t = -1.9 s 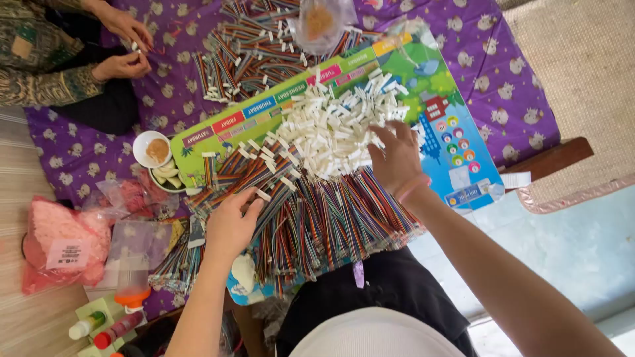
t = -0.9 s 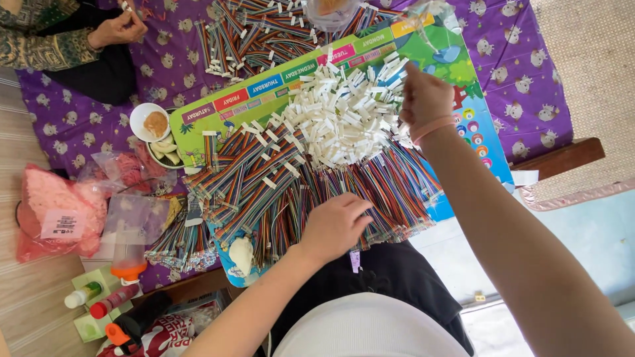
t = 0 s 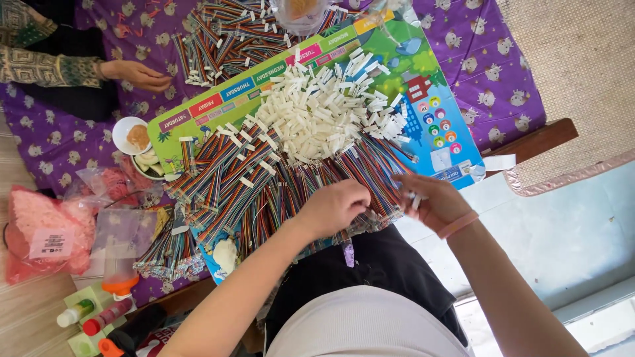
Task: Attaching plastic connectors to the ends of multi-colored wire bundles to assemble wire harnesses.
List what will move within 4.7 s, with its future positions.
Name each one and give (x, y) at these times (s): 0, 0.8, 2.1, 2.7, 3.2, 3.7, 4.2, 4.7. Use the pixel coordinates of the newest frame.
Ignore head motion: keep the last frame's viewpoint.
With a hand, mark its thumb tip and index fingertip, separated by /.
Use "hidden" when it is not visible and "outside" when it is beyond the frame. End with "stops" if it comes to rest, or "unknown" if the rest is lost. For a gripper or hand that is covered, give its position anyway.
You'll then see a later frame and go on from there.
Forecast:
multi-colored wire bundle: (359, 188) (351, 182) (338, 219) (336, 231) (332, 228) (322, 234) (320, 238) (311, 239)
white plastic connector: hidden hidden hidden hidden hidden (362, 203) (364, 215) (370, 218)
handful of white plastic connectors: (414, 199) hidden hidden hidden (384, 211) (379, 210) hidden hidden
left hand: (364, 209)/(364, 207) (382, 214)/(391, 209) (363, 190)/(370, 192) (363, 197)/(369, 198) (362, 201)/(368, 201) (354, 219)/(359, 218) (358, 229)/(364, 230) (352, 237)/(355, 236)
right hand: (406, 179)/(394, 178) (376, 227)/(375, 229) (370, 165)/(368, 183) (372, 173)/(366, 184) (372, 178)/(372, 197) (372, 206)/(360, 190) (370, 223)/(360, 210) (375, 221)/(367, 215)

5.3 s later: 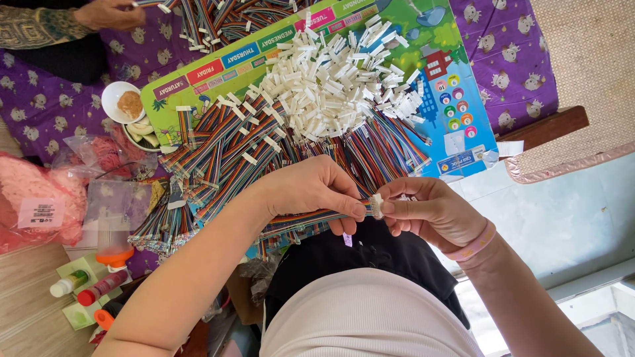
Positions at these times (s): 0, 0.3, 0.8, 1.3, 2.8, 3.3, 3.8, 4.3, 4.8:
multi-colored wire bundle: hidden hidden hidden hidden (397, 135) (399, 147) (368, 145) (369, 155) (359, 158)
white plastic connector: (377, 205) (374, 207) (367, 201) (366, 198) hidden hidden hidden hidden hidden
left hand: (366, 217)/(367, 220) (361, 218)/(364, 222) (360, 213)/(363, 220) (354, 203)/(354, 217) (392, 169)/(406, 160) (390, 178)/(396, 175) (387, 167)/(393, 173) (383, 185)/(387, 192) (372, 155)/(382, 156)
right hand: (386, 210)/(378, 203) (381, 213)/(374, 205) (367, 209)/(366, 203) (369, 206)/(368, 202) (434, 172)/(433, 178) (385, 196)/(394, 213) (384, 205)/(389, 217) (389, 201)/(388, 216) (383, 211)/(390, 230)

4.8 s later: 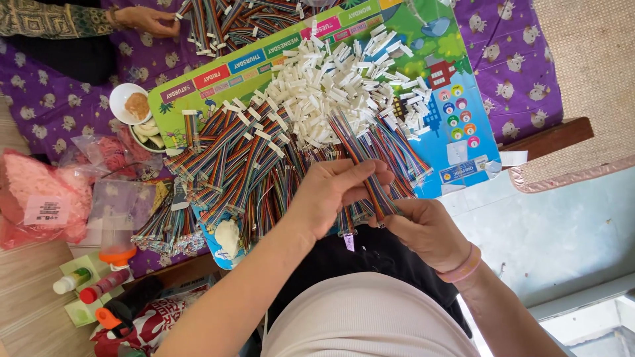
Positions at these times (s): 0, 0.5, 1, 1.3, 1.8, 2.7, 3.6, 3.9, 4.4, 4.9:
multi-colored wire bundle: (362, 167) (359, 210) (352, 226) (349, 226) (342, 228) (312, 246) (346, 258) (352, 260) (335, 257) (325, 258)
handful of white plastic connectors: hidden hidden hidden (408, 196) (397, 200) (367, 226) (397, 232) (407, 234) (393, 230) (383, 228)
left hand: (375, 164)/(385, 166) (381, 165)/(386, 176) (381, 198)/(385, 196) (382, 200)/(383, 206) (375, 198)/(376, 207) (343, 220)/(348, 226) (378, 223)/(381, 226) (386, 226)/(390, 226) (372, 222)/(374, 225) (361, 223)/(366, 224)
right hand: (384, 220)/(391, 239) (398, 206)/(380, 206) (381, 167)/(376, 172) (386, 175)/(374, 176) (377, 175)/(366, 173) (352, 193)/(347, 200) (378, 190)/(401, 231) (391, 191)/(408, 227) (389, 191)/(373, 206) (370, 189)/(362, 203)

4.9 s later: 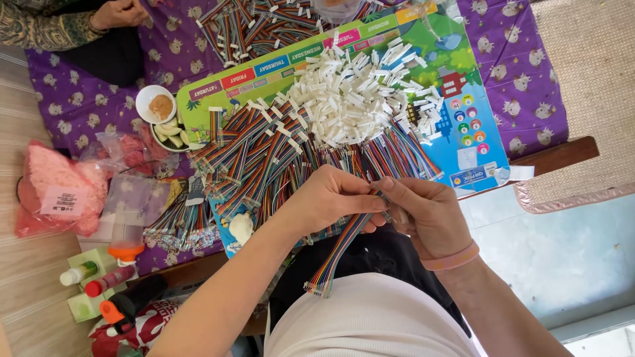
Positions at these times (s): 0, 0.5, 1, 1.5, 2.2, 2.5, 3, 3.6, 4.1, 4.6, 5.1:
multi-colored wire bundle: (342, 241) (337, 234) (338, 218) (331, 215) (334, 226) (339, 226) (338, 219) (339, 218) (339, 214) (340, 211) (338, 208)
white plastic connector: hidden hidden hidden (383, 191) (387, 206) (396, 207) (395, 216) (397, 213) (398, 210) (398, 206) (397, 204)
handful of white plastic connectors: (400, 215) (399, 213) (399, 210) (409, 216) (413, 221) (415, 223) (418, 227) (419, 225) hidden hidden hidden
left hand: (379, 206)/(384, 210) (383, 200)/(384, 205) (377, 192)/(382, 195) (372, 194)/(379, 198) (380, 211)/(387, 216) (391, 218)/(399, 219) (388, 222)/(393, 225) (386, 219)/(391, 223) (387, 214)/(391, 217) (386, 211)/(388, 215) (383, 207)/(386, 211)
right hand: (388, 178)/(380, 192) (365, 172)/(363, 176) (387, 168)/(378, 187) (398, 211)/(382, 182) (389, 217)/(382, 208) (396, 216)/(384, 201) (406, 219)/(391, 203) (408, 216)/(391, 198) (408, 214)/(395, 203) (404, 210)/(396, 198) (404, 209)/(395, 197)

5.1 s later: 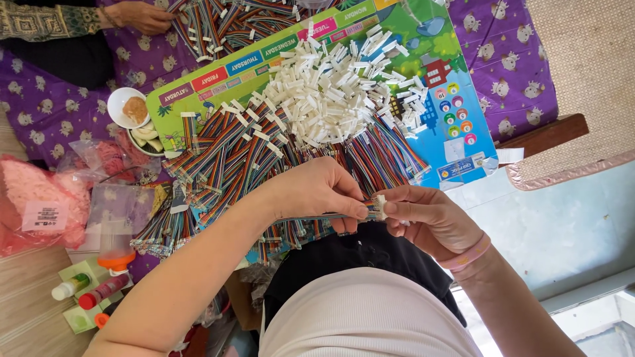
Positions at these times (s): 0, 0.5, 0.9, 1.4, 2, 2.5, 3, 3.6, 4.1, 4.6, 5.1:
white plastic connector: (381, 206) (382, 207) (381, 208) (381, 210) (378, 209) (371, 208) (372, 194) (368, 190) (369, 196) (366, 197) (371, 196)
handful of white plastic connectors: hidden hidden hidden (404, 224) (406, 212) (403, 211) (400, 200) hidden hidden hidden hidden
left hand: (365, 215)/(369, 219) (368, 218)/(370, 222) (367, 219)/(369, 224) (366, 219)/(369, 223) (365, 215)/(367, 224) (361, 214)/(364, 223) (362, 191)/(357, 207) (356, 192)/(353, 206) (351, 188)/(351, 201) (351, 188)/(356, 194) (353, 191)/(360, 191)
right hand: (389, 212)/(379, 200) (387, 214)/(379, 199) (386, 213)/(378, 201) (387, 211)/(381, 206) (376, 212)/(375, 208) (370, 214)/(370, 208) (370, 200)/(370, 193) (367, 197)/(365, 193) (369, 202)/(364, 195) (366, 203)/(363, 200) (372, 198)/(368, 192)

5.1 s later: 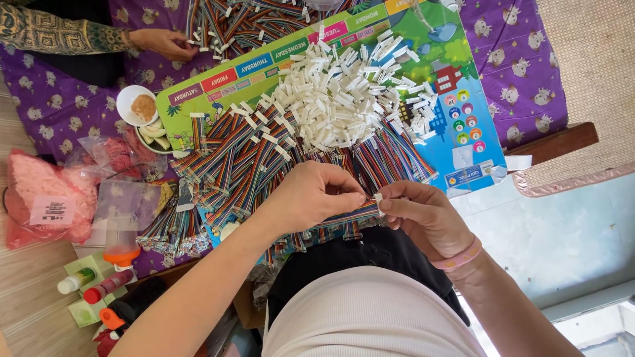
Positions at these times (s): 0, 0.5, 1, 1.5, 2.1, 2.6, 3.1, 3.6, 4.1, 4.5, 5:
multi-colored wire bundle: (325, 220) (328, 220) (324, 223) (245, 169) hidden hidden hidden hidden hidden hidden hidden
multi-colored wire bundle: hidden hidden hidden (409, 156) (375, 153) (373, 148) (353, 182) (347, 212) (343, 217) (338, 218) (338, 216)
white plastic connector: (379, 203) (383, 204) (377, 200) (269, 140) hidden hidden hidden hidden hidden hidden hidden
left hand: (362, 198)/(369, 198) (361, 196)/(367, 202) (365, 200)/(369, 206) (256, 146)/(249, 126) (384, 175)/(380, 181) (386, 175)/(393, 175) (344, 123)/(358, 126) (382, 181)/(386, 185) (378, 182)/(382, 179) (375, 182)/(378, 180) (374, 183)/(377, 181)
right hand: (380, 205)/(376, 198) (383, 206)/(378, 198) (376, 206)/(374, 199) (420, 179)/(434, 171) (401, 182)/(379, 195) (381, 201)/(378, 210) (375, 225)/(367, 227) (383, 153)/(376, 162) (384, 151)/(375, 165) (395, 161)/(373, 163) (395, 163)/(379, 173)

